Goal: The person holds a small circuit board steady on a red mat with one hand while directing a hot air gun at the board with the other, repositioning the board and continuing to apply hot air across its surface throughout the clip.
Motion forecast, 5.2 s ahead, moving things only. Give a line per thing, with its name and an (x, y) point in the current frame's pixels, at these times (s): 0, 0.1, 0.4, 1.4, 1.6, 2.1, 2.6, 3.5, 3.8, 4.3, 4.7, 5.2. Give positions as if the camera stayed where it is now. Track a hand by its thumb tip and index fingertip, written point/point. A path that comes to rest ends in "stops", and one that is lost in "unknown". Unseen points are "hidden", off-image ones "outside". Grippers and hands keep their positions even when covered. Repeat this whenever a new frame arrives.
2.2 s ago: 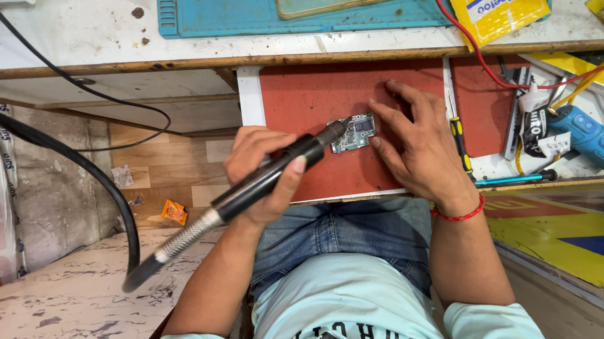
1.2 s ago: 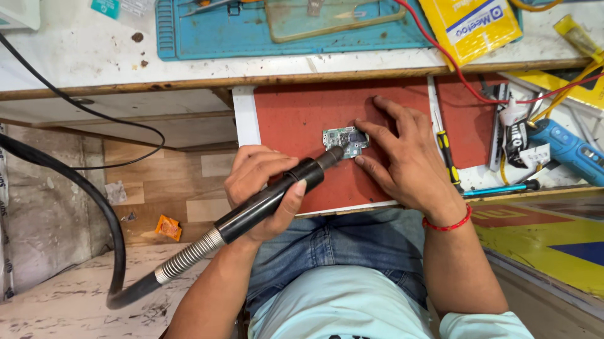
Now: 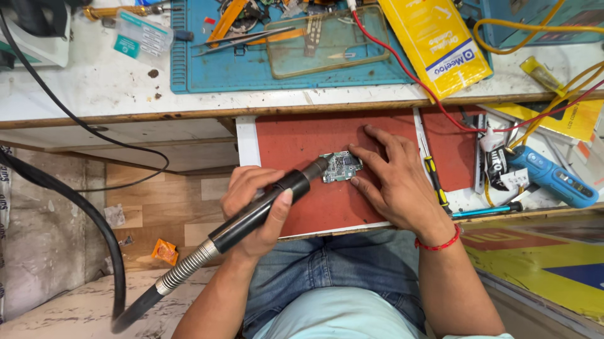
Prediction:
left hand: (294, 195)/(285, 179) (299, 202)/(289, 184) (294, 197)/(285, 180) (292, 199)/(286, 184) (286, 194)/(277, 179) (290, 196)/(284, 178) (290, 192)/(282, 174) (295, 190)/(285, 174) (294, 187)/(283, 171) (288, 185)/(277, 170) (294, 192)/(283, 176) (297, 191)/(288, 173)
right hand: (354, 182)/(351, 148) (354, 182)/(353, 148) (354, 182)/(352, 147) (355, 181)/(353, 147) (355, 182)/(352, 147) (363, 171)/(354, 144) (367, 166)/(358, 143) stops

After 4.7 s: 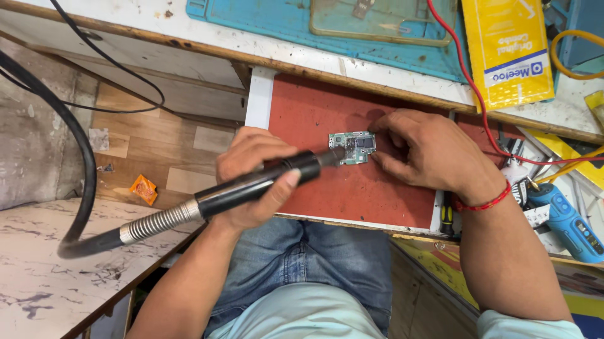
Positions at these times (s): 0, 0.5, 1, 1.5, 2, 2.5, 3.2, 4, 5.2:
black hot air gun: (255, 186) (259, 183) (243, 185) (252, 184) (249, 184) (245, 181) (252, 181) (246, 177) (268, 186)
left hand: (293, 170)/(286, 149) (297, 170)/(292, 147) (282, 168)/(277, 149) (291, 170)/(284, 147) (288, 169)/(281, 146) (287, 166)/(279, 145) (288, 165)/(283, 143) (292, 167)/(286, 148) (311, 180)/(303, 150)

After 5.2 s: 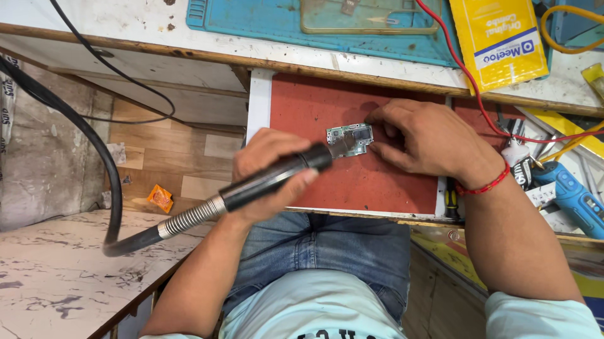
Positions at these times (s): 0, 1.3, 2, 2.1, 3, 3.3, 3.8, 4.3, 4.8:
black hot air gun: (272, 179) (272, 172) (266, 179) (274, 188) (263, 182) (263, 181) (259, 176) (248, 175) (250, 177)
small green circuit board: (349, 139) (351, 141) (349, 142) (349, 140) (359, 131) stops
left hand: (312, 171)/(304, 142) (318, 171)/(305, 139) (306, 170)/(300, 149) (311, 174)/(304, 153) (297, 163)/(290, 143) (298, 162)/(291, 140) (294, 163)/(288, 140) (289, 165)/(284, 143) (292, 167)/(286, 146)
right hand: (378, 147)/(371, 121) (379, 149)/(369, 122) (378, 148)/(369, 122) (377, 150)/(370, 123) (371, 153)/(368, 117) (372, 151)/(368, 118) (392, 287)/(419, 263) (386, 322)/(417, 319) (371, 157)/(375, 116)

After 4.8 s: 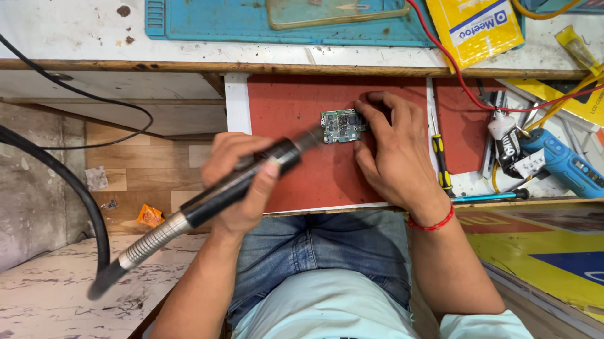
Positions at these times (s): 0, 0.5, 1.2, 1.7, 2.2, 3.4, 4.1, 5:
black hot air gun: (238, 186) (241, 194) (246, 207) (248, 198) (248, 197) (241, 202) (236, 201) (249, 193)
small green circuit board: (343, 125) (336, 140) (335, 140) (335, 136) (337, 133) (335, 141) stops
left hand: (280, 168)/(271, 148) (279, 174)/(270, 155) (288, 185)/(274, 164) (281, 179)/(271, 159) (280, 174)/(270, 156) (282, 181)/(271, 162) (275, 182)/(264, 162) (292, 180)/(276, 156)
right hand: (358, 147)/(356, 105) (359, 155)/(350, 117) (359, 154)/(352, 115) (362, 141)/(353, 113) (362, 137)/(357, 109) (360, 147)/(355, 117) stops

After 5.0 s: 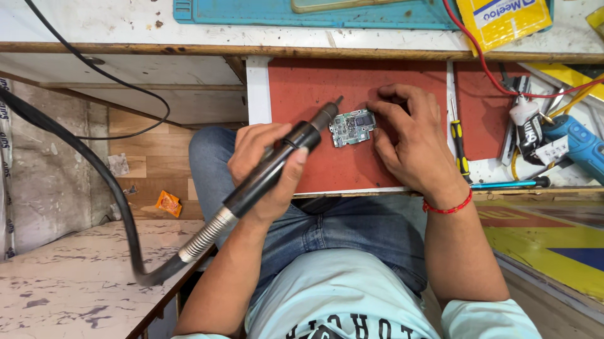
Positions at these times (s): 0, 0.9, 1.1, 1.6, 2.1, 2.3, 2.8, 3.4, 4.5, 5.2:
black hot air gun: (270, 172) (286, 189) (285, 185) (283, 182) (293, 183) (268, 180) (270, 178) (275, 187) (281, 186) (268, 181)
small green circuit board: (352, 128) (349, 128) (350, 127) (354, 122) (359, 117) (359, 117) stops
left hand: (311, 160)/(296, 137) (320, 166)/(302, 141) (318, 164)/(302, 140) (314, 163)/(299, 140) (324, 170)/(312, 146) (307, 159)/(295, 141) (306, 158)/(292, 140) (307, 165)/(293, 145) stops

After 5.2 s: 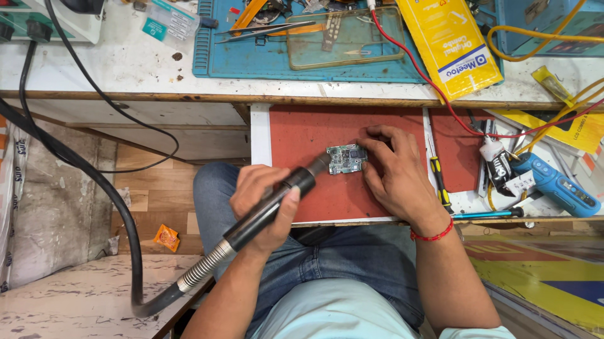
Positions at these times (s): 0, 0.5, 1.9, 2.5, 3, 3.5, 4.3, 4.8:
black hot air gun: (267, 212) (271, 210) (278, 218) (270, 212) (267, 206) (268, 202) (272, 205) (272, 197)
left hand: (304, 198)/(292, 178) (308, 198)/(297, 179) (305, 196)/(293, 176) (301, 192)/(288, 174) (305, 192)/(293, 174) (302, 189)/(291, 172) (302, 190)/(293, 173) (304, 180)/(295, 161)

